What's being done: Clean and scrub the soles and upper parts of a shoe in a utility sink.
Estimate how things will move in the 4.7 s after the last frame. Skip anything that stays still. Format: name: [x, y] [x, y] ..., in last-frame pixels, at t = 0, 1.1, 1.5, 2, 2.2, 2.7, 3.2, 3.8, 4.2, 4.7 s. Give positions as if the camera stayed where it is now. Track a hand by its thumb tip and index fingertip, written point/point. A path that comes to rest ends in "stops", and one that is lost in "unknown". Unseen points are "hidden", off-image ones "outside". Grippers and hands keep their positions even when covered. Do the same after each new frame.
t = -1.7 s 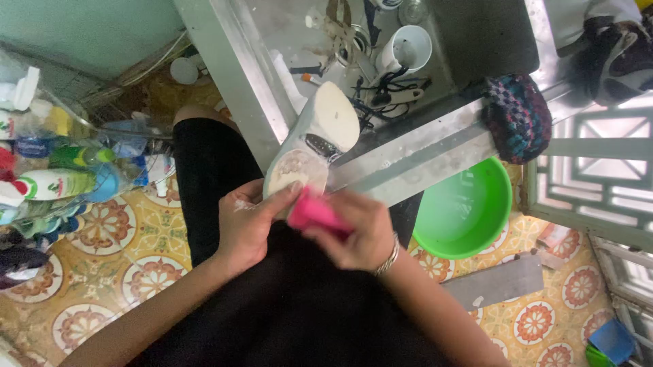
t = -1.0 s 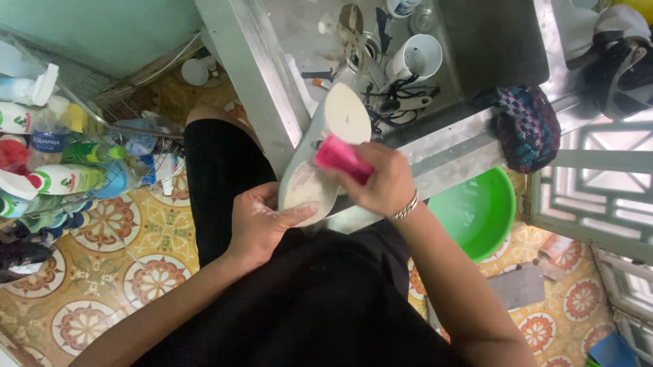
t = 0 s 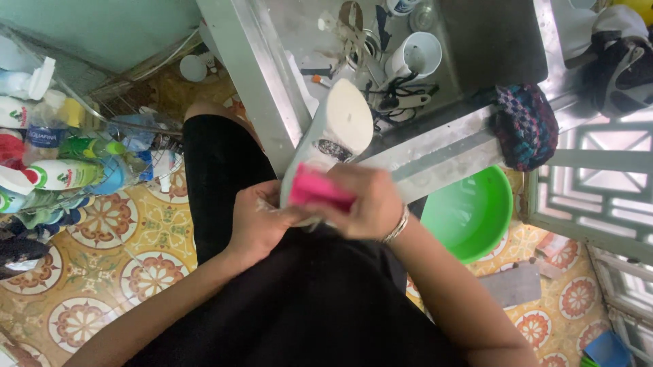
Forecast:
pink scrub brush: [319, 191] [325, 197] [378, 178] [411, 176] [402, 179] [358, 191] [354, 193] [340, 190] [319, 208] [329, 184]
left hand: [312, 208]/[308, 193] [320, 216]/[311, 200] [304, 220]/[291, 188] [289, 192]/[287, 168] [281, 182]/[284, 164] [285, 165]/[278, 167] [278, 166]/[279, 168] [299, 170]/[294, 164] [300, 159]/[287, 163] [303, 161]/[289, 168]
right hand: [314, 210]/[314, 180] [321, 208]/[330, 183] [367, 188]/[378, 180] [394, 181]/[407, 167] [384, 186]/[399, 170] [344, 202]/[360, 177] [338, 203]/[354, 180] [326, 201]/[340, 175] [318, 214]/[323, 189] [327, 195]/[336, 165]

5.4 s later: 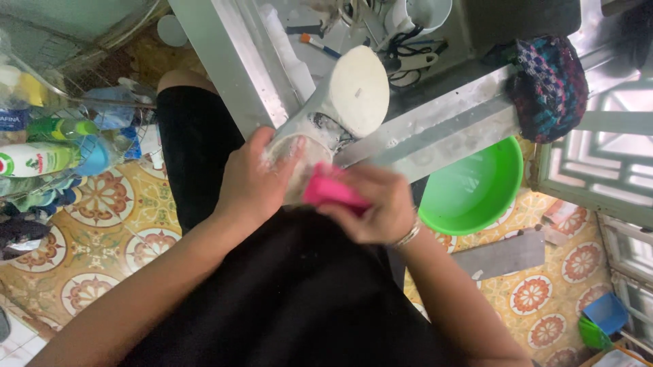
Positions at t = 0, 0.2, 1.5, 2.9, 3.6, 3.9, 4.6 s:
white and grey shoe insole: [329, 122] [329, 122] [338, 120] [344, 132] [346, 134] [344, 129] [344, 174]
pink scrub brush: [334, 190] [325, 177] [332, 164] [331, 191] [329, 207] [326, 196] [436, 172]
left hand: [301, 144]/[283, 146] [299, 146]/[280, 144] [295, 141]/[287, 140] [303, 154]/[287, 154] [301, 152]/[285, 148] [301, 147]/[285, 144] [305, 199]/[296, 165]
right hand: [320, 209]/[321, 171] [324, 186]/[333, 148] [324, 185]/[337, 153] [328, 196]/[344, 178] [324, 212]/[332, 186] [323, 199]/[329, 174] [415, 179]/[446, 160]

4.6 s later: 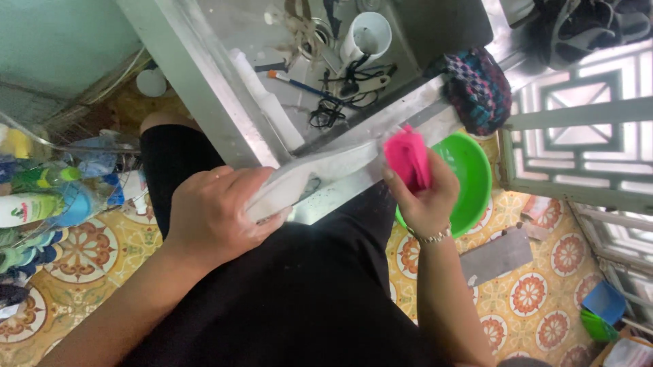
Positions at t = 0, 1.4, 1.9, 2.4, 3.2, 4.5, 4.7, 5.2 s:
white and grey shoe insole: [316, 175] [288, 158] [288, 159] [280, 164] [296, 162] [295, 132] [300, 133] [301, 141]
pink scrub brush: [407, 159] outside outside outside [452, 115] [329, 150] [320, 188] [339, 164]
left hand: [285, 205]/[270, 175] [249, 208]/[250, 192] [232, 198]/[233, 188] [238, 201]/[219, 178] [268, 210]/[239, 191] [264, 164]/[278, 150] [260, 165]/[275, 153] [269, 177]/[284, 152]
right hand: [388, 169]/[414, 147] [367, 39]/outside outside outside [432, 131]/[448, 110] [328, 169]/[336, 150] [313, 202]/[321, 179] [329, 184]/[338, 168]

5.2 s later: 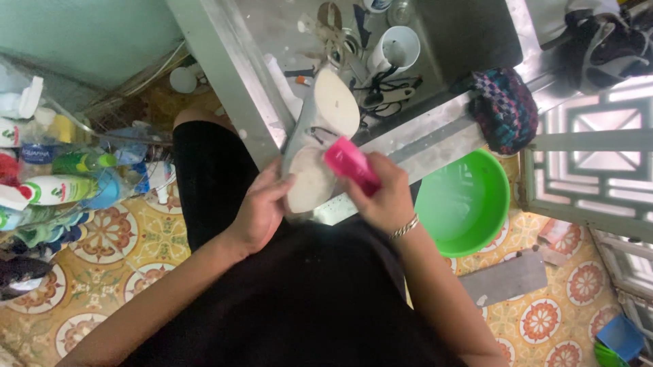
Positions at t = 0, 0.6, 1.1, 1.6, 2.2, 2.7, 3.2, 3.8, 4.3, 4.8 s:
white and grey shoe insole: [318, 141] [317, 134] [318, 144] [278, 166] [272, 164] [273, 165] [277, 165] [277, 162] [273, 169] [269, 169]
pink scrub brush: [351, 166] [324, 172] [326, 195] [332, 132] [341, 159] [374, 152] [324, 197] [310, 207] [323, 158] [352, 122]
left hand: [286, 171]/[301, 150] [286, 172]/[301, 155] [278, 180]/[292, 163] [218, 175]/[238, 158] [212, 172]/[235, 160] [206, 174]/[230, 160] [207, 173]/[232, 161] [206, 172]/[232, 159] [210, 169]/[234, 161] [204, 169]/[229, 162]
right hand: [340, 184]/[350, 170] [327, 187]/[335, 164] [325, 210]/[332, 188] [336, 147]/[348, 133] [340, 179]/[342, 159] [361, 169]/[375, 158] [326, 216]/[324, 175] [310, 228]/[308, 185] [310, 181]/[317, 144] [340, 134]/[360, 107]

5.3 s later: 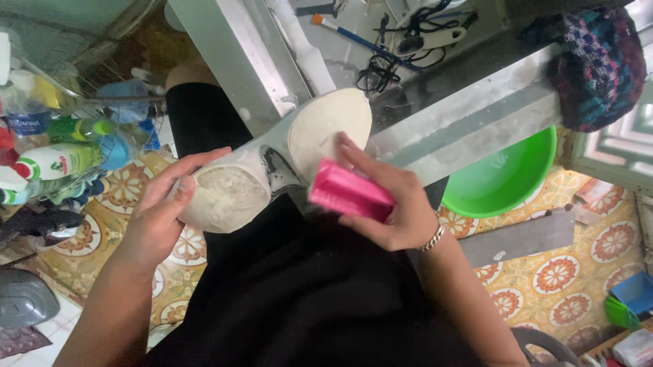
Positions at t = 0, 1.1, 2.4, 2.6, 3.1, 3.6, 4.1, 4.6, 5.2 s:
white and grey shoe insole: [273, 163] [273, 163] [266, 170] [267, 172] [272, 167] [288, 98] outside [360, 9] outside
pink scrub brush: [351, 192] [327, 211] [333, 140] [373, 111] [328, 155] [464, 133] [465, 134] [456, 134] [455, 132]
left hand: [191, 173]/[225, 156] [191, 176]/[223, 157] [190, 175]/[222, 160] [189, 178]/[220, 164] [195, 168]/[229, 157] [229, 124]/[245, 102] outside outside outside
right hand: [346, 220]/[348, 146] [331, 234]/[320, 162] [328, 165]/[341, 129] [359, 126]/[376, 115] [317, 178]/[338, 124] [442, 134]/[461, 127] [445, 133]/[482, 123] [442, 139]/[477, 124] [440, 134]/[476, 117]

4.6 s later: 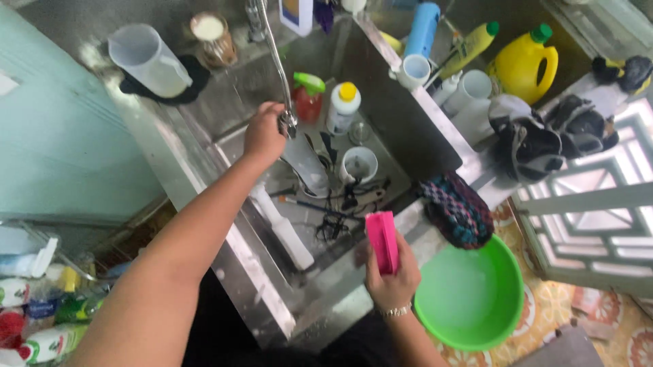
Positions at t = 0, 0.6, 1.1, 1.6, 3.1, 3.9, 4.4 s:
white and grey shoe insole: [303, 163] [302, 155] [302, 155] [298, 146] [245, 181] [255, 170] [264, 161]
chrome faucet handle: [253, 17] [260, 26] [264, 24] [270, 22] stops
left hand: [278, 127]/[279, 105] [298, 34]/[284, 16] [279, 134]/[270, 134] [324, 178]/[309, 172] [214, 145]/[232, 156] [252, 162]/[267, 150] [254, 177]/[264, 157]

